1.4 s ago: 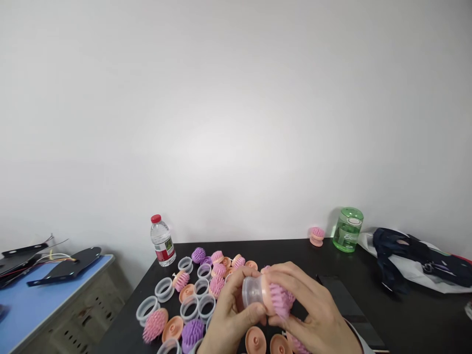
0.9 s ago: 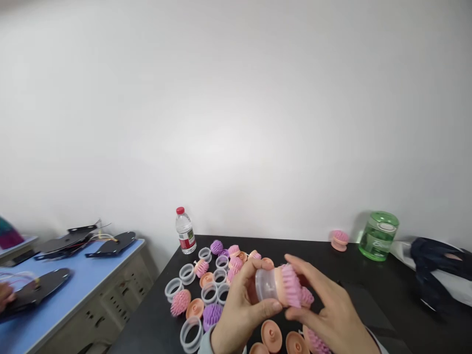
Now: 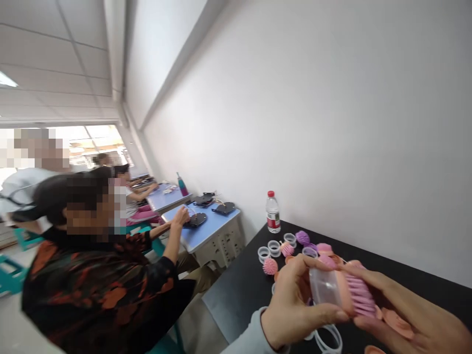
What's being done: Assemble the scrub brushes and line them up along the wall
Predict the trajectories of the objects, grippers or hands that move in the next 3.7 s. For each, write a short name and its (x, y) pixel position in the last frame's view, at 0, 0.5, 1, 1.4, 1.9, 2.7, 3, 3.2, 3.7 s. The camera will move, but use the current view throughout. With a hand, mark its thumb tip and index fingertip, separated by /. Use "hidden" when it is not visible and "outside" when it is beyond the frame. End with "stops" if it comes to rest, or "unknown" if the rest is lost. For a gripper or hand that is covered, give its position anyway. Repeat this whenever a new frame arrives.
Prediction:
pink bristle brush head: hidden hidden hidden (353, 296) (337, 274) (337, 295) (338, 300) (345, 304) (352, 310)
clear plastic brush body: (324, 289) (295, 300) (290, 317) (317, 294) (351, 288) (351, 302) (354, 309) (361, 316) (368, 324)
peach round brush cap: (382, 346) (382, 346) (382, 346) (382, 346) (382, 346) (380, 308) (382, 317) (390, 325) (404, 338)
left hand: (359, 330)/(329, 274) outside/(300, 275) (314, 344)/(297, 291) (332, 308)/(329, 282) (351, 290)/(327, 259) (361, 322)/(334, 286) (366, 333)/(335, 290) (384, 350)/(346, 297) outside/(352, 306)

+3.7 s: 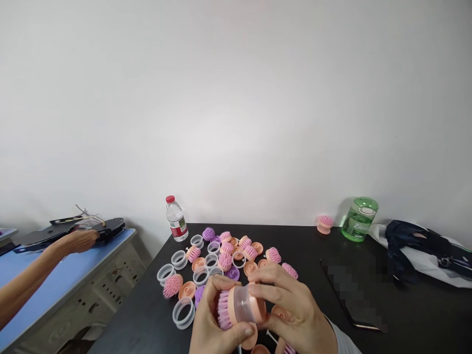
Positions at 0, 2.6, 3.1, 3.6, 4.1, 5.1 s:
pink bristle brush head: (226, 309) (292, 238) (311, 220) stops
peach round brush cap: (257, 304) hidden (309, 228) (313, 227) stops
pink bristle brush head: (299, 299) (299, 299) (299, 299) (299, 299) (297, 305) (288, 289)
clear plastic brush body: hidden hidden hidden hidden (230, 309) (245, 273)
left hand: (251, 328)/(235, 293) (268, 269)/(272, 242) unknown
right hand: (254, 314)/(246, 294) (283, 250)/(287, 237) (306, 221)/(309, 216) (307, 238)/(308, 233) (307, 323)/(284, 298) (274, 303)/(281, 273)

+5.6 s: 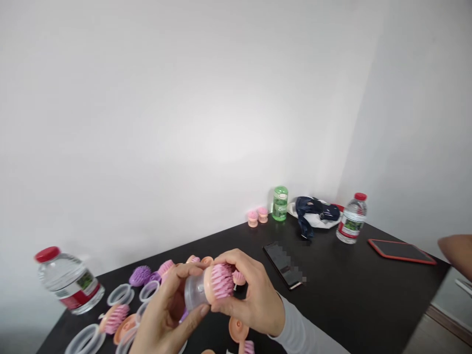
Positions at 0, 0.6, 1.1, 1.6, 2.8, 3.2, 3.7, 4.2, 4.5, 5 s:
pink bristle brush head: (219, 282) (225, 291) (226, 296) (233, 288) (227, 280) (183, 278) (157, 289) (198, 287) (200, 289) (197, 296)
clear plastic brush body: (195, 292) (201, 298) (202, 302) (213, 300) (208, 288) (198, 282) (184, 274) (218, 276) (219, 277) (217, 285)
peach round brush cap: (238, 328) (238, 328) (238, 328) (238, 328) (238, 328) (238, 328) (240, 329) (232, 270) (229, 273) (228, 280)
left hand: (207, 300)/(200, 273) (207, 309)/(203, 279) (216, 302)/(211, 287) (224, 311)/(218, 289) (213, 293)/(217, 279) (195, 285)/(180, 266) (172, 280)/(168, 268) (217, 284)/(204, 269) (221, 286)/(206, 270) (221, 299)/(204, 275)
right hand: (204, 313)/(211, 269) (216, 313)/(213, 281) (230, 300)/(216, 313) (227, 322)/(222, 255) (221, 294)/(214, 268) (228, 297)/(214, 281) (243, 341)/(236, 323) (228, 282)/(223, 266) (231, 302)/(216, 266) (232, 303)/(212, 265)

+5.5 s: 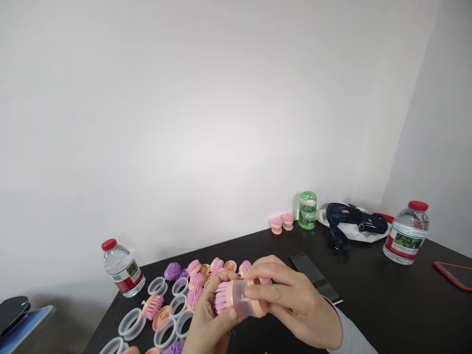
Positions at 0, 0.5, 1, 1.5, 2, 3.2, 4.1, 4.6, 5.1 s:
pink bristle brush head: (224, 298) (222, 298) (220, 307) (216, 305) (215, 309) (213, 312) hidden hidden hidden
peach round brush cap: (257, 298) (254, 288) (256, 298) (256, 297) (253, 300) (248, 291) hidden hidden hidden
left hand: (238, 308)/(237, 280) (242, 308)/(233, 279) (246, 317)/(234, 283) (234, 305)/(234, 282) (241, 320)/(234, 285) (246, 318)/(231, 283) unknown
right hand: (267, 293)/(243, 296) (260, 337)/(249, 261) (254, 320)/(243, 284) (253, 322)/(246, 278) (257, 328)/(242, 281) (249, 305)/(240, 280) (244, 317)/(242, 280) (260, 305)/(261, 277) (244, 321)/(236, 298)

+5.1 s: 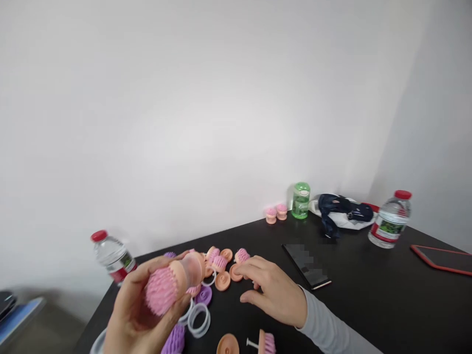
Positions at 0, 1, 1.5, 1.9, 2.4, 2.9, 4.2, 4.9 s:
pink bristle brush head: hidden (227, 274) (252, 226) (260, 214) stops
peach round brush cap: hidden (206, 284) (252, 233) (260, 222) stops
pink bristle brush head: (266, 343) (266, 343) (266, 343) (266, 343) (266, 343) (264, 347) (242, 269) (233, 271)
clear plastic brush body: (198, 320) (198, 320) (198, 320) (198, 320) (198, 320) (201, 322) (218, 276) (218, 281)
right hand: (241, 302)/(233, 282) (230, 306)/(228, 257) (248, 227)/(249, 221) (258, 216)/(259, 210) (239, 279)/(233, 268) outside/(254, 335) (248, 272)/(234, 260) (240, 305)/(232, 260)

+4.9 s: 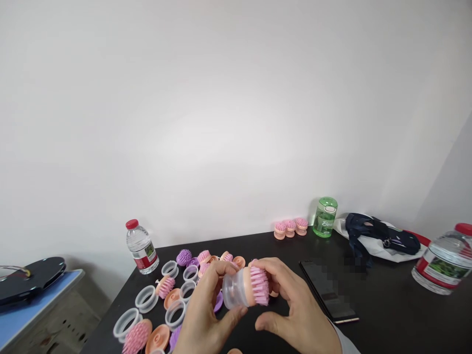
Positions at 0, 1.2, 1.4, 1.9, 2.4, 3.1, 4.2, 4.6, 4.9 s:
pink bristle brush head: (257, 286) (266, 309) (265, 315) (262, 286) (262, 292) (263, 290) (204, 280) (221, 288) (226, 298)
clear plastic brush body: (235, 290) (243, 310) (243, 314) (242, 293) (242, 295) (243, 294) (227, 274) (242, 279) (245, 287)
peach round brush cap: (235, 351) (235, 351) (235, 351) (235, 351) (235, 351) (235, 351) (238, 334) (271, 265) (259, 280)
left hand: (244, 304)/(237, 277) (245, 307)/(249, 294) (244, 297)/(255, 299) (252, 311)/(243, 280) (250, 309)/(242, 279) (252, 306)/(247, 284) (225, 283)/(212, 261) (242, 292)/(231, 268) (253, 307)/(237, 278)
right hand: (259, 324)/(250, 271) (278, 319)/(258, 321) (282, 341)/(260, 333) (263, 334)/(257, 260) (271, 320)/(263, 251) (255, 308)/(254, 272) (243, 353)/(232, 331) (271, 281)/(275, 260) (265, 301)/(267, 286)

